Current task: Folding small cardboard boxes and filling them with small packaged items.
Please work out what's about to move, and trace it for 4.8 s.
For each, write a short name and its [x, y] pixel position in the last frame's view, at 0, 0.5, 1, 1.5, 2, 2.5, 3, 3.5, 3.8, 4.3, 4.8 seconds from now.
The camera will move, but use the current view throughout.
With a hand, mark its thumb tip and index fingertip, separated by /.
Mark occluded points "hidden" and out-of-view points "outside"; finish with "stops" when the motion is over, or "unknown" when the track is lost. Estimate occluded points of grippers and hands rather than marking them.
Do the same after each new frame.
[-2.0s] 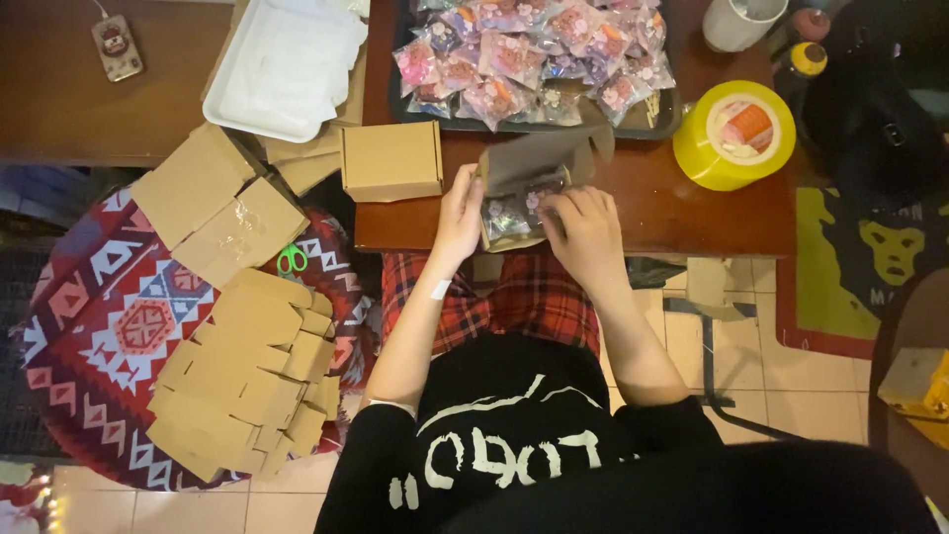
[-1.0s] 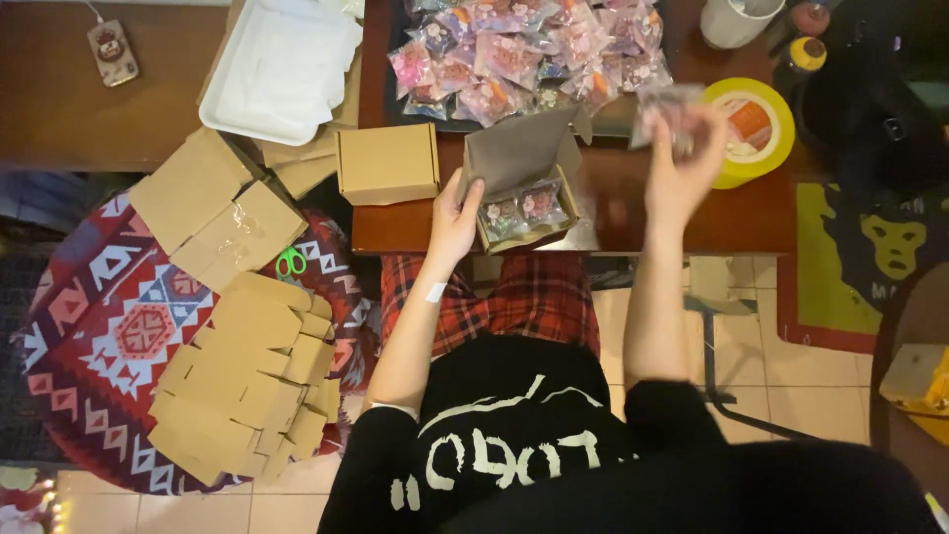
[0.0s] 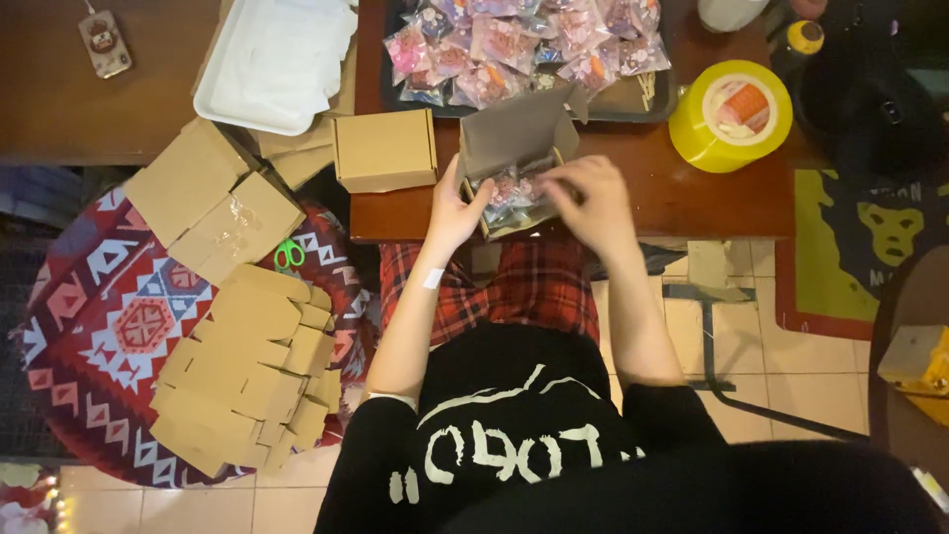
small cardboard box filled with packets: [517, 175] [525, 175] [522, 172] [514, 172] [513, 168] [512, 175] [509, 193] [496, 197] stops
small pink packet with orange trinket: [592, 70] [600, 66] [640, 135] [537, 169] [541, 178] [541, 178] [541, 178] [541, 178] [541, 178] hidden hidden
left hand: [491, 182]/[482, 150] [493, 177]/[483, 149] [482, 172]/[474, 143] [482, 181]/[476, 156] [482, 180]/[470, 148] [477, 199]/[455, 158] [458, 193]/[455, 179] [452, 191]/[436, 183] [452, 184]/[455, 155] [482, 214]/[461, 182] [466, 238]/[454, 197]
right hand: [550, 186]/[552, 175] [586, 80]/[613, 48] [614, 150]/[662, 110] [531, 194]/[556, 156] [551, 180]/[559, 147] [557, 165]/[565, 162] [551, 176]/[550, 151] [545, 198]/[534, 162] [540, 201]/[541, 164] [544, 226]/[538, 178] [534, 225]/[525, 190]

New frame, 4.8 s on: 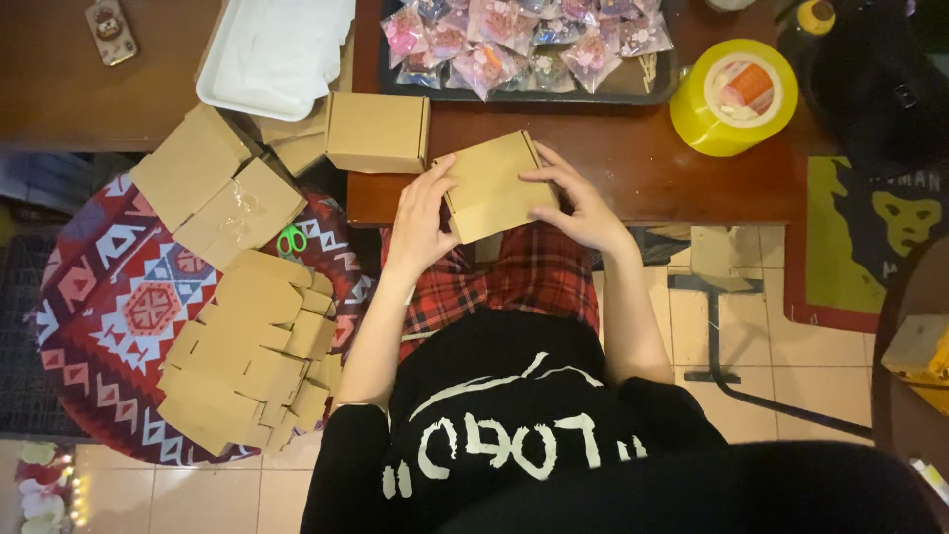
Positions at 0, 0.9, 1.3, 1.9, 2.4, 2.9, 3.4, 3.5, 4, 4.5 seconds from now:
small cardboard box filled with packets: [495, 185] [512, 166] [515, 166] [516, 176] [517, 180] [514, 179] [514, 178] [510, 177] [517, 173] [517, 171]
left hand: [465, 225]/[452, 183] [488, 189]/[455, 136] [498, 186]/[463, 139] [498, 187]/[470, 141] [496, 190]/[473, 143] [496, 184]/[469, 137] [493, 188]/[471, 146] [493, 186]/[470, 146] [495, 189]/[473, 155] [495, 191]/[474, 158]
right hand: [532, 211]/[524, 175] [552, 167]/[557, 128] [554, 168]/[569, 124] [573, 170]/[563, 147] [570, 178]/[564, 155] [565, 171]/[574, 158] [587, 169]/[565, 152] [567, 171]/[561, 162] [538, 199]/[562, 178] [539, 190]/[543, 169]

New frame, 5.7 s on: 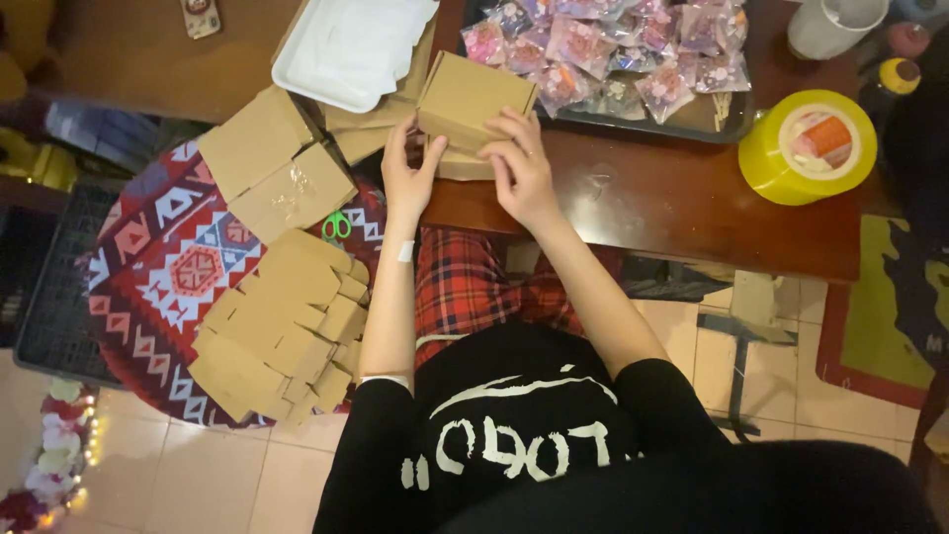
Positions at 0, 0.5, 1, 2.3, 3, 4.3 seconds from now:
small cardboard box filled with packets: [474, 107] [439, 100] stops
foldable cardboard box blank: [267, 323] [267, 323] [252, 342] [217, 284] [592, 208] [581, 186]
left hand: [440, 139]/[418, 116] [306, 281]/[272, 278] [225, 377]/[190, 406] [136, 326]/[177, 267] [539, 230]/[522, 166] [521, 192]/[519, 149]
right hand: [493, 158]/[487, 156] [369, 266]/[359, 267] [302, 287]/[297, 262] [345, 282]/[328, 276] [625, 299]/[657, 237] [675, 195]/[687, 151]

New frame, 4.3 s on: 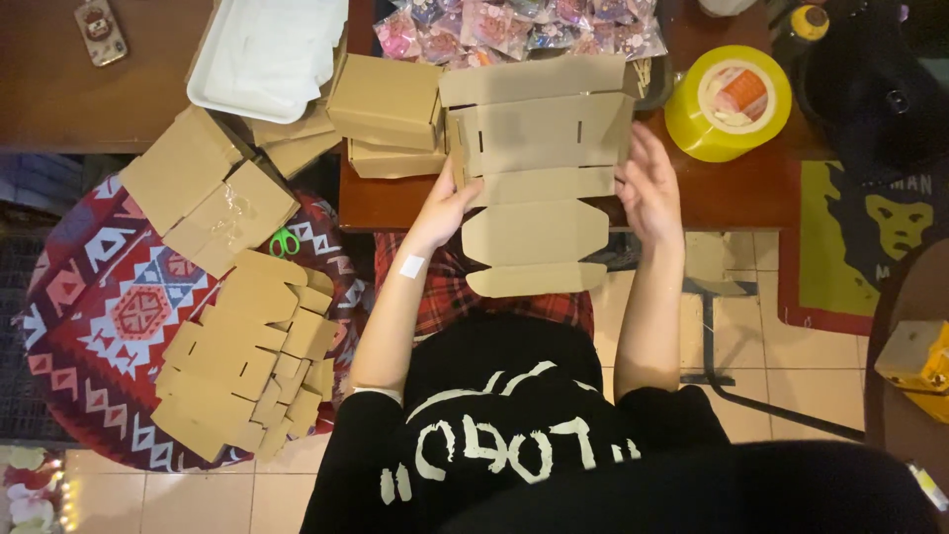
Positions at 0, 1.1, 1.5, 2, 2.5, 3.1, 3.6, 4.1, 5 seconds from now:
foldable cardboard box blank: [537, 171] [543, 167] [542, 160] [548, 140] [540, 161] [558, 152] [567, 155] [584, 166] [583, 179]
left hand: [480, 185]/[471, 142] [475, 171]/[462, 134] [492, 165]/[471, 127] [494, 154]/[473, 123] [465, 162]/[424, 110] [489, 199]/[479, 133] [466, 208]/[460, 155] [530, 260]/[507, 182] [515, 226]/[479, 162]
right hand: [627, 166]/[633, 123] [621, 200]/[602, 155] [555, 180]/[600, 141] [617, 170]/[612, 147] [613, 183]/[604, 164] [627, 148]/[621, 111] [671, 132]/[648, 116] [687, 135]/[655, 102] [685, 306]/[651, 269]

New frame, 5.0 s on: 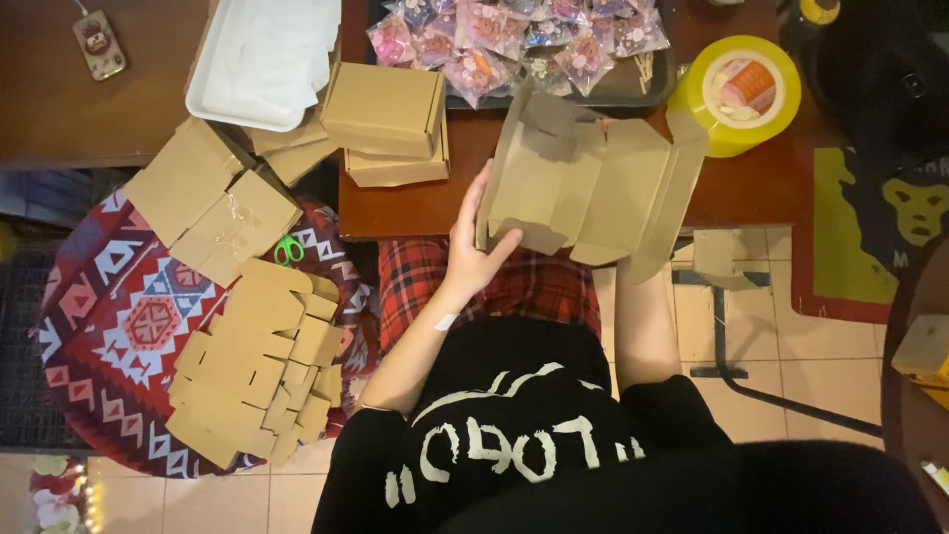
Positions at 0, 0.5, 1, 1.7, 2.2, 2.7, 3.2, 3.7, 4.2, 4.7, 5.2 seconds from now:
foldable cardboard box blank: [586, 181] [596, 194] [602, 194] [616, 210] [609, 204] [596, 190] [589, 198] [581, 239] [554, 259] [541, 268] [530, 244]
left hand: [518, 230]/[479, 167] [490, 265]/[486, 180] [529, 260]/[514, 184] [546, 310]/[544, 206] [557, 282]/[532, 168] [527, 232]/[516, 154] [555, 244]/[528, 164] [531, 228]/[510, 179] [502, 229]/[500, 172] [491, 225]/[491, 194] [472, 207]/[466, 172]
right hand: [693, 309]/[658, 271] [708, 332]/[671, 293] [667, 142]/[628, 103] [670, 153]/[636, 114] [649, 131]/[598, 119] [623, 147]/[596, 126] [636, 166]/[614, 142] [600, 166]/[570, 165] [563, 219]/[557, 160] [547, 226]/[558, 176] [546, 245]/[565, 146]

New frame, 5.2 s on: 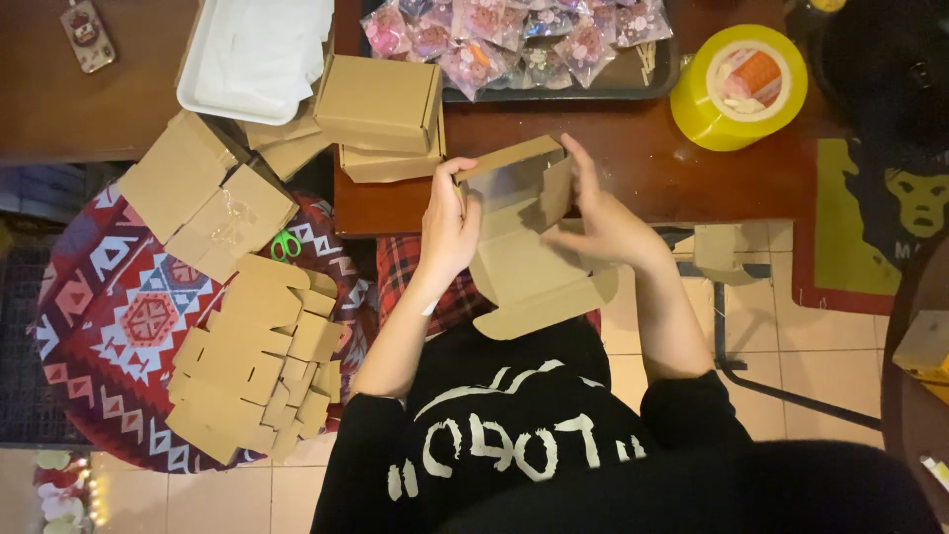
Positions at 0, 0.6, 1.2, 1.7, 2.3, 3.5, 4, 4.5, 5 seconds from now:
foldable cardboard box blank: [531, 234] [532, 225] [529, 223] [532, 228] [546, 230] [589, 115] [525, 113] [519, 106] [516, 109]
small pink packet with flower print: [584, 53] [584, 53] [584, 53] [584, 53] [584, 53] hidden hidden [626, 29] [488, 145]
left hand: [472, 197]/[466, 162] [480, 204]/[476, 170] [468, 199]/[470, 163] [491, 204]/[475, 153] [497, 281]/[474, 151] [540, 236]/[540, 226] [509, 194]/[493, 191] [503, 186]/[487, 181] [502, 200]/[494, 161]
right hand: [546, 235]/[566, 135] [569, 198]/[584, 125] [541, 186]/[555, 133] [558, 173]/[566, 136] [559, 162]/[555, 147] [632, 137]/[658, 105] [631, 47]/[622, 25] [604, 51]/[626, 20] [511, 177]/[493, 129]

